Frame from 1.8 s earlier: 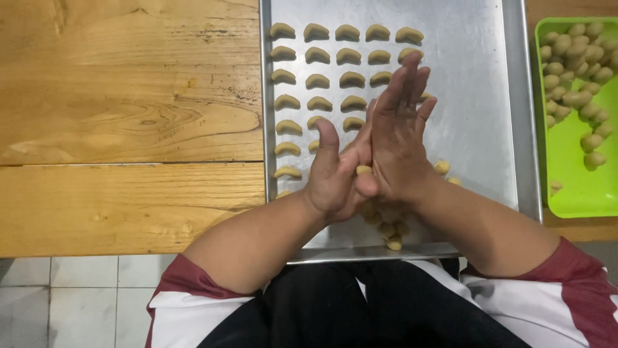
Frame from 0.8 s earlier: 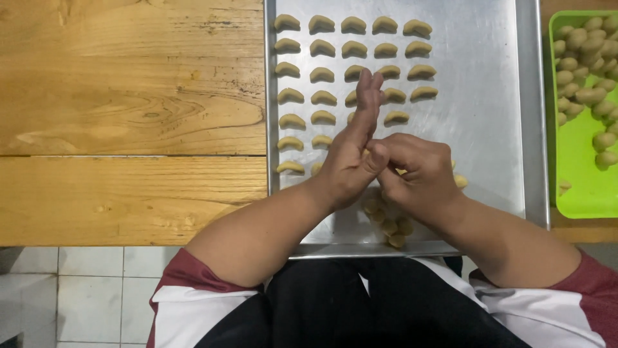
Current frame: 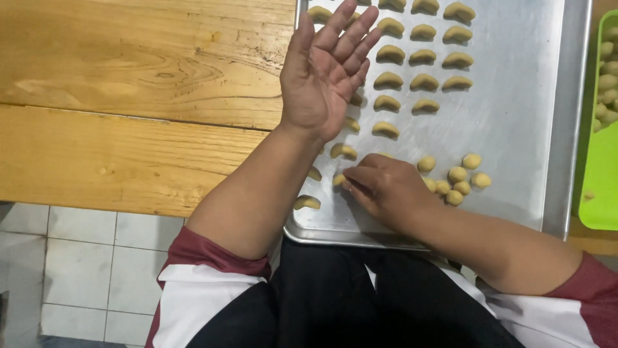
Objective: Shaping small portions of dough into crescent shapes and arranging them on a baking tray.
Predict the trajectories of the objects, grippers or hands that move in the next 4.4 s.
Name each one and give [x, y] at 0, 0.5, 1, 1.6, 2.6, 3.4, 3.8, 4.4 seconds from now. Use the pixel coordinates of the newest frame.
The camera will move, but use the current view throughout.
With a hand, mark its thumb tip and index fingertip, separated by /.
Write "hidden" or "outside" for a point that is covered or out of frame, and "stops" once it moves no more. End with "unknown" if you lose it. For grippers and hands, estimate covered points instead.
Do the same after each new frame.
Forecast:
bunch of dough balls: [450, 180] [450, 180] [450, 180] [454, 196] [496, 179] [513, 172] stops
left hand: [305, 17]/[356, 2] [317, 26]/[366, 10] [335, 33]/[382, 27] [336, 34]/[380, 26] [341, 36]/[383, 30] [370, 52]/[414, 57] [389, 85]/[446, 97] [379, 181]/[457, 85]
right hand: [347, 186]/[344, 177] [357, 182]/[360, 154] [458, 218]/[465, 166] [440, 203]/[446, 177] [475, 195]/[470, 179] [453, 179]/[453, 159] [397, 186]/[402, 137] [370, 216]/[420, 103]

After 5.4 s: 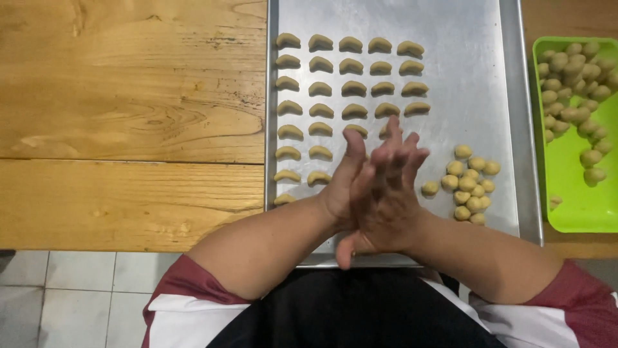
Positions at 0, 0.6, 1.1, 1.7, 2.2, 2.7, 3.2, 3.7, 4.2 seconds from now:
small dough piece: hidden hidden hidden hidden hidden hidden [363, 177] [367, 178] [378, 158]
left hand: [347, 137]/[412, 123] [345, 131]/[409, 124] [337, 129]/[402, 118] [352, 135]/[416, 125] [343, 136]/[408, 118] [342, 139]/[408, 116] [311, 115]/[385, 102] [343, 127]/[377, 91] [363, 136]/[362, 85]
right hand: [348, 260]/[374, 157] [361, 225]/[405, 122] [357, 257]/[371, 169] [357, 247]/[384, 149] [367, 220]/[393, 128] [367, 210]/[384, 116] [379, 183]/[393, 139] [370, 180]/[368, 165] [376, 163]/[376, 155]

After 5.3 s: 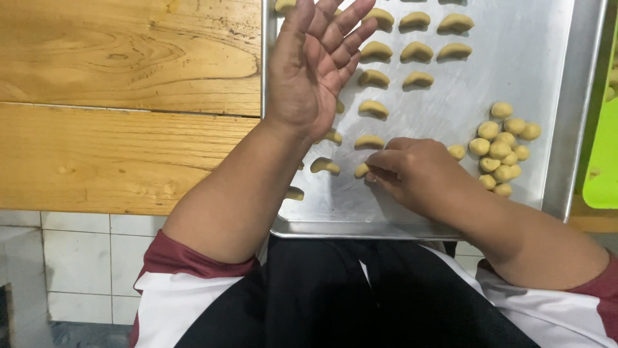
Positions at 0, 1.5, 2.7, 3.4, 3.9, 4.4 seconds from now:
small dough piece: [362, 170] [370, 149] stops
left hand: [302, 3]/outside [265, 1]/[263, 17] [316, 54]/[426, 47] [335, 67]/[437, 52] [348, 62]/[437, 50] [347, 67]/[449, 61]
right hand: [371, 177]/[372, 172] [461, 132]/[470, 116] [352, 189]/[393, 65] [355, 145]/[443, 25] [352, 148]/[432, 49] [361, 160]/[454, 29]

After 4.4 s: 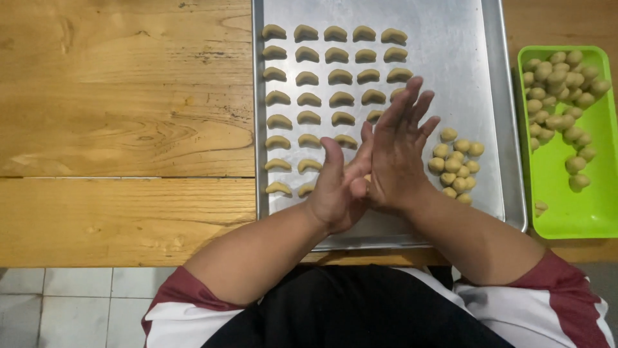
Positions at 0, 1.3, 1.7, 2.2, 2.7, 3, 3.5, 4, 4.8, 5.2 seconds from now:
small dough piece: hidden hidden [360, 181] [364, 196] [379, 152] [386, 133] [376, 136] stops
small dough piece: [448, 134] [448, 134] [448, 134] [448, 134] [448, 134] [448, 134] [448, 134] [444, 131] [348, 192] hidden
left hand: [316, 136]/[394, 126] [325, 156]/[384, 118] [302, 133]/[387, 112] [337, 150]/[362, 111] [394, 193]/[367, 114] [297, 123]/[296, 93] [317, 123]/[312, 92] [327, 125]/[331, 96] [307, 129]/[382, 122] [313, 171]/[372, 118]
right hand: [338, 204]/[391, 105] [343, 215]/[383, 105] [373, 210]/[392, 90] [361, 202]/[357, 188] [372, 185]/[369, 186] [390, 135]/[393, 125] [379, 141]/[380, 125] [442, 129]/[441, 118] [334, 219]/[355, 120] [342, 204]/[384, 98]

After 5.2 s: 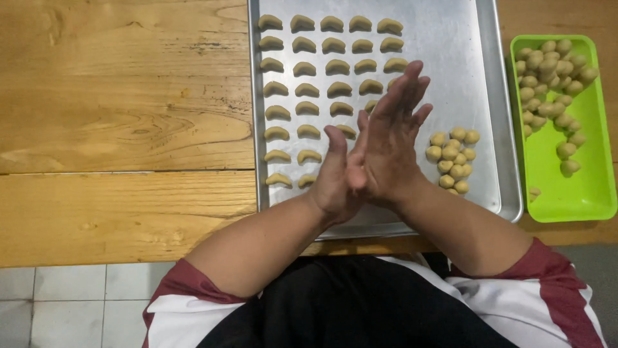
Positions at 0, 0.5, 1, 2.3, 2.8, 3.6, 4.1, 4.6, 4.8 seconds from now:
left hand: [317, 163]/[372, 111] [313, 139]/[387, 111] [319, 133]/[381, 116] [315, 210]/[361, 136] [319, 134]/[386, 114] [314, 135]/[381, 114] [311, 142]/[380, 112] [309, 142]/[383, 119] [309, 140]/[381, 113]
right hand: [345, 196]/[384, 90] [324, 238]/[359, 140] [356, 185]/[405, 92] [342, 217]/[378, 110] [351, 212]/[384, 108] [351, 174]/[401, 97] [334, 217]/[370, 121] [345, 229]/[375, 125] [342, 233]/[373, 122]

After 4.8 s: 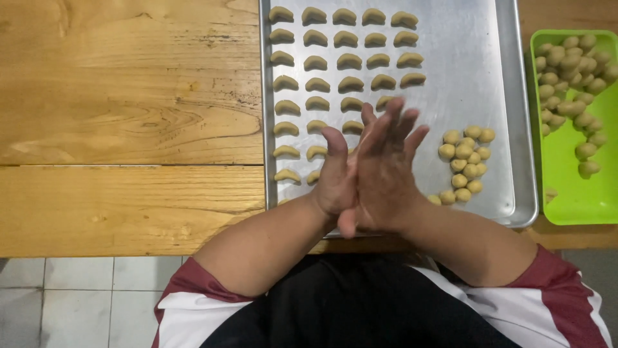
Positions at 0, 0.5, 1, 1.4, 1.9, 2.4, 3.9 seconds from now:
small dough piece: hidden [361, 165] [373, 177] [374, 175] [325, 203] [320, 204] hidden
small dough piece: hidden hidden hidden hidden [428, 206] [428, 206] [404, 164]
left hand: [321, 133]/[397, 107] [305, 115]/[381, 96] [371, 145]/[380, 90] [393, 169]/[379, 96] [234, 73]/[270, 48] [267, 76]/[292, 58] [373, 100]/[426, 119]
right hand: [354, 230]/[389, 115] [371, 180]/[393, 123] [370, 186]/[371, 171] [374, 174]/[372, 174] [327, 210]/[326, 197] [326, 211]/[325, 195] [386, 168]/[404, 96]

